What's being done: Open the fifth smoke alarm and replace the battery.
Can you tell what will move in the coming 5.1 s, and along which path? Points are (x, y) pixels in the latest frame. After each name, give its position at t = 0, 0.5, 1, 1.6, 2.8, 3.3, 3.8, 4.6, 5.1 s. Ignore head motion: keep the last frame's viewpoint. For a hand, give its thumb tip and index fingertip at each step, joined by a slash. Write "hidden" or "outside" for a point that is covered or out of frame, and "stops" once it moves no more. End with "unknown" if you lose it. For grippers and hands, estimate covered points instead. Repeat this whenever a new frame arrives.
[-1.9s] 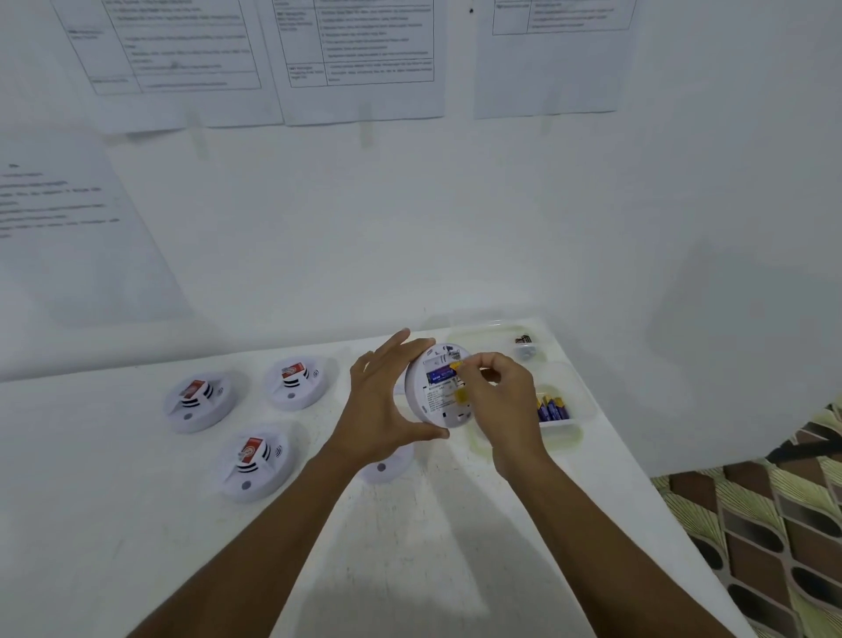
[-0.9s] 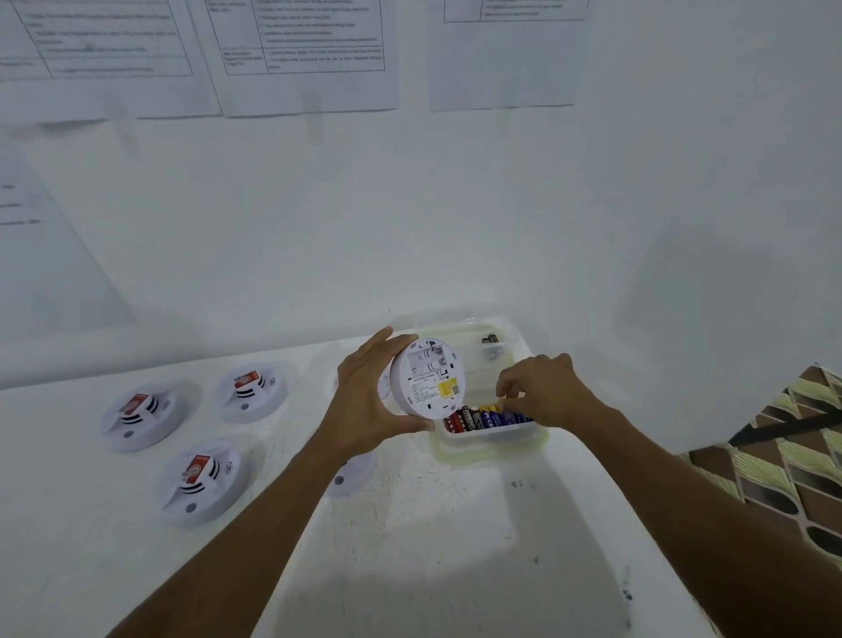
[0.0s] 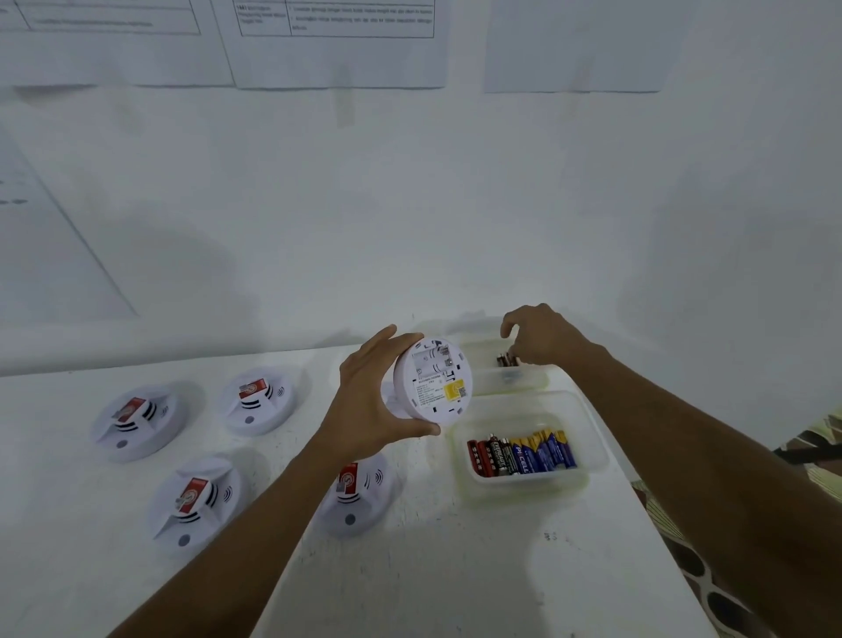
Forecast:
white round smoke alarm: (433, 380) (420, 381) (423, 379) (412, 396) (394, 377) (404, 394) (369, 410) (266, 404) (269, 402)
black battery: (510, 360) (480, 361) (476, 335) (414, 378) (392, 363) (401, 380) (369, 394) (265, 390) (268, 390)
black battery: (501, 360) (501, 360) (501, 360) hidden (473, 351) (414, 362) (377, 373) (261, 378) (265, 376)
white smoke alarm back cover: (389, 393) (389, 393) (389, 393) (389, 393) (389, 393) (389, 393) (389, 393) (364, 403) (372, 393)
left hand: (444, 429)/(421, 338) (432, 426)/(406, 342) (435, 426)/(409, 339) (437, 435)/(406, 342) (407, 420)/(380, 331) (422, 437)/(396, 351) (385, 447)/(352, 346) (279, 450)/(249, 358) (280, 448)/(254, 358)
right hand: (518, 352)/(507, 341) (482, 364)/(482, 350) (475, 329)/(475, 319) (428, 364)/(436, 369) (465, 346)/(461, 334) (422, 372)/(422, 357) (354, 385)/(384, 342) (359, 424)/(357, 396) (374, 377)/(373, 351)

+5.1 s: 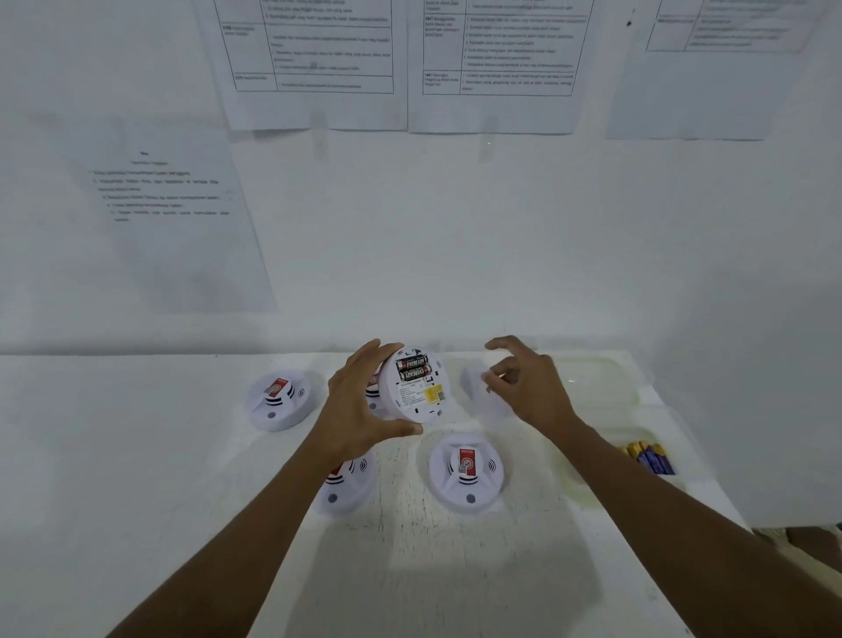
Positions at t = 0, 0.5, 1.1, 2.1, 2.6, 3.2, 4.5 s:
white round smoke alarm: (413, 384) (453, 388) (455, 390) (446, 386) (447, 383) (482, 402) (479, 398)
white smoke alarm back cover: (484, 389) (459, 387) (461, 389) (458, 384) (459, 382) hidden hidden
left hand: (426, 422)/(398, 347) (471, 425)/(447, 355) (471, 427)/(446, 348) (466, 421)/(442, 341) (472, 417)/(450, 330) (477, 449)/(476, 363) (475, 433)/(459, 359)
right hand: (488, 375)/(488, 352) (469, 378)/(464, 367) (450, 401)/(459, 369) (446, 374)/(460, 361) (453, 364)/(460, 352) (516, 379)/(492, 365) (476, 423)/(494, 370)

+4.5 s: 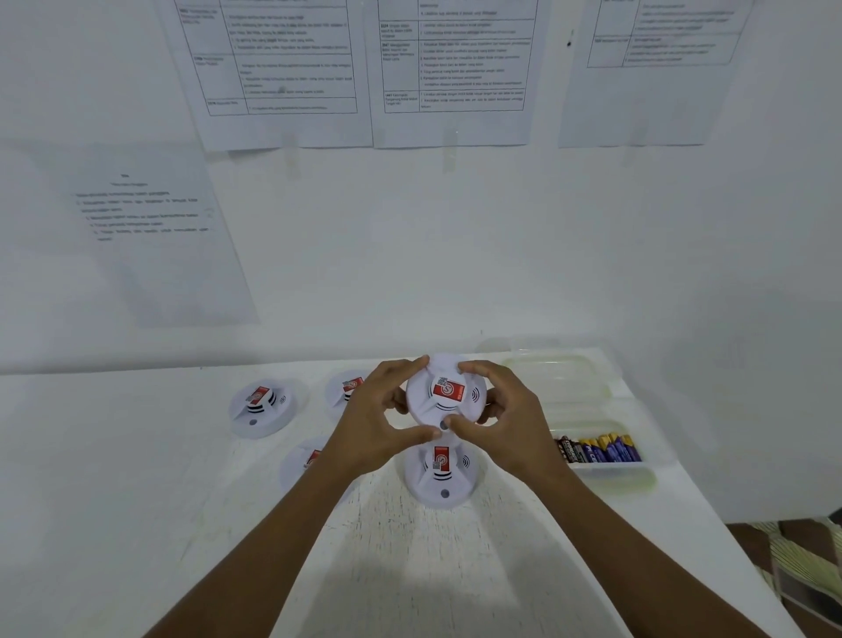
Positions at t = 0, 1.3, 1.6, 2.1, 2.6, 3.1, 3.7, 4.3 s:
left hand: (442, 427)/(426, 357) (430, 397)/(421, 363) (427, 401)/(425, 368) (428, 406)/(430, 374) (428, 407)/(430, 375) (425, 407)/(426, 376) (426, 407)/(424, 376) (429, 404)/(426, 368)
right hand: (443, 418)/(459, 366) (446, 416)/(460, 366) (460, 405)/(459, 370) (459, 409)/(459, 379) (460, 408)/(459, 379) (456, 408)/(456, 380) (455, 407)/(455, 378) (456, 400)/(456, 372)

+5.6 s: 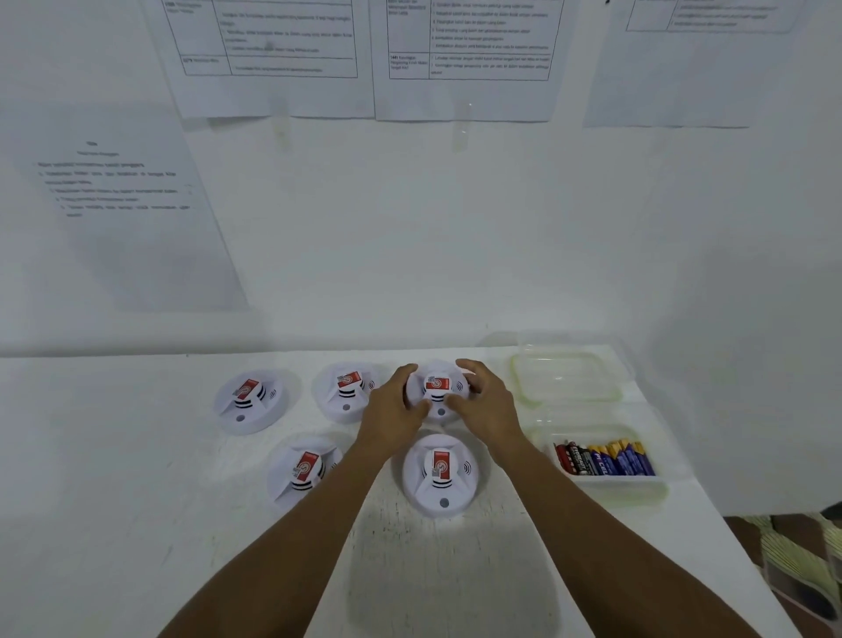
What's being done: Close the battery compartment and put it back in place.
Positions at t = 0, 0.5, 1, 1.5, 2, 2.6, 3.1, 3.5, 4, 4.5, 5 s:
clear plastic container of batteries: (604, 455) (604, 455) (604, 455) (618, 460) (596, 484) (630, 499) (630, 499) (630, 499) (630, 499) (624, 487) (628, 507)
clear lid with green rim: (609, 488) (609, 488) (609, 488) (609, 488) (662, 481) (717, 450) (665, 453) (641, 476) (630, 478) (635, 475) (642, 499)
left hand: (431, 397)/(422, 367) (439, 394)/(413, 347) (604, 492)/(552, 389) (610, 491)/(550, 396) (594, 532)/(524, 420) (584, 444)/(529, 392) (524, 424)/(538, 402) (560, 476)/(545, 435) (555, 471)/(548, 439) (610, 520)/(555, 445) (546, 477)/(569, 449)
right hand: (445, 396)/(455, 364) (454, 382)/(457, 358) (665, 451)/(659, 438) (693, 446)/(685, 435) (712, 437)/(717, 407) (777, 397)/(798, 370) (732, 431)/(729, 397) (684, 448)/(683, 438) (670, 460)/(651, 442) (649, 523)/(639, 440) (679, 556)/(646, 478)

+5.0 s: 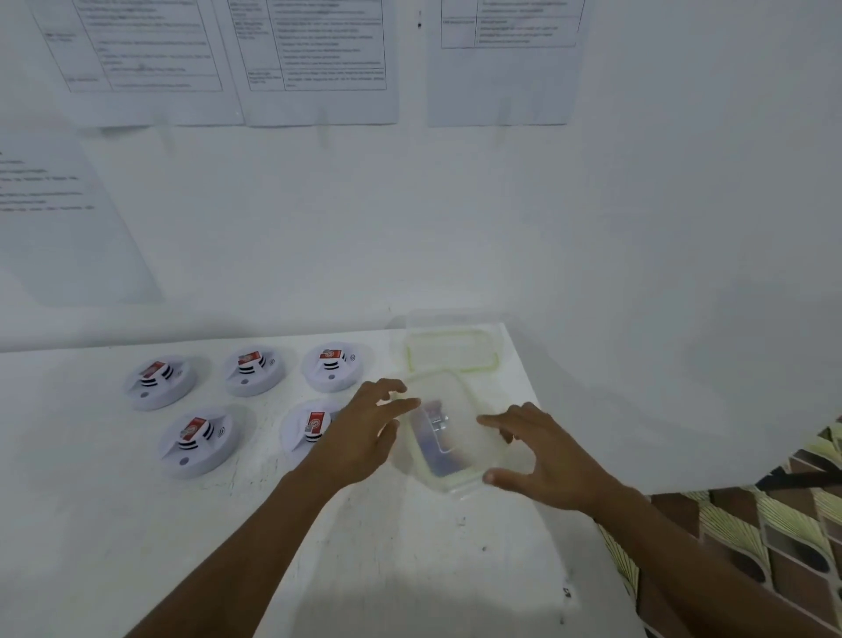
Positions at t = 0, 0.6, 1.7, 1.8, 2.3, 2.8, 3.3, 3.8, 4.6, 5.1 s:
clear plastic container of batteries: (450, 437) (449, 437) (466, 430) (464, 429) (458, 424) (443, 436) (451, 441) (453, 427) stops
empty clear plastic container: (451, 342) (451, 342) (451, 342) (451, 342) (451, 342) (451, 342) (451, 342) (451, 342) (451, 333) (422, 320)
clear lid with green rim: (451, 351) (451, 351) (451, 351) (451, 351) (451, 351) (451, 351) (451, 351) (451, 351) (454, 355) (474, 338)
left hand: (398, 423)/(418, 398) (452, 486)/(444, 402) (441, 450)/(434, 403) (439, 450)/(433, 402) (427, 432)/(429, 392) (438, 492)/(424, 403) (419, 474)/(434, 419) (410, 391)/(415, 372) (440, 346)/(419, 295) (405, 339)/(376, 293)
right hand: (482, 470)/(476, 416) (462, 487)/(462, 414) (493, 469)/(478, 406) (492, 469)/(478, 405) (483, 457)/(474, 405) (459, 487)/(456, 418) (463, 422)/(460, 403) (502, 390)/(507, 390) (501, 334)/(498, 328) (518, 320)/(525, 303)

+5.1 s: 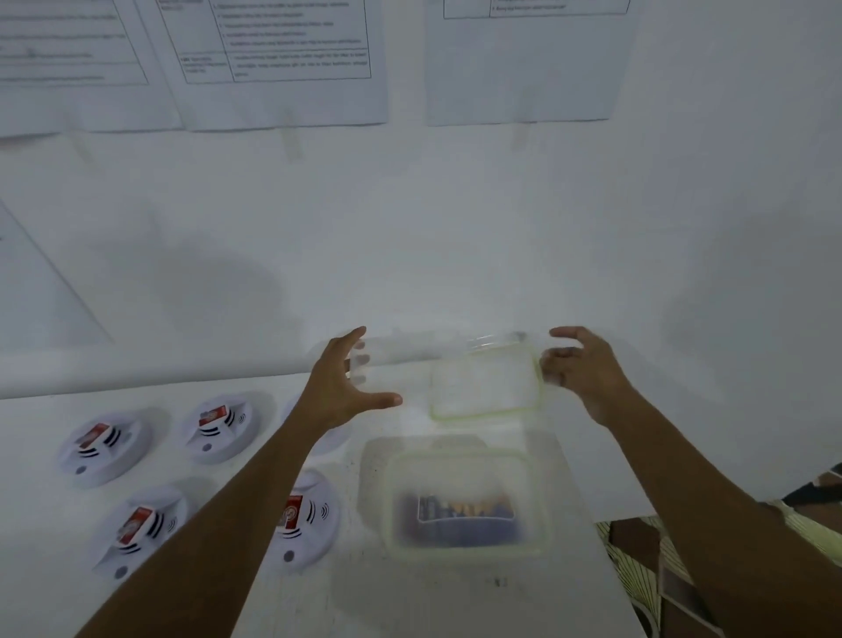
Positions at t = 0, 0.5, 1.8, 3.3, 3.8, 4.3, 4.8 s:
empty clear plastic container: (424, 370) (453, 391) (449, 407) (452, 407) (451, 393) stops
clear lid with green rim: (487, 381) (500, 314) (449, 394) (452, 392) (451, 377) (449, 373) (445, 380)
left hand: (403, 398)/(367, 331) (431, 386)/(389, 322) (412, 406)/(402, 378) (421, 407)/(417, 380) (440, 419)/(433, 366) (434, 418)/(433, 372) (423, 417)/(409, 359)
right hand: (542, 364)/(549, 339) (574, 291)/(580, 256) (499, 395)/(503, 379) (490, 392)/(487, 377) (465, 424)/(464, 368) (467, 394)/(463, 371) (472, 421)/(470, 380)

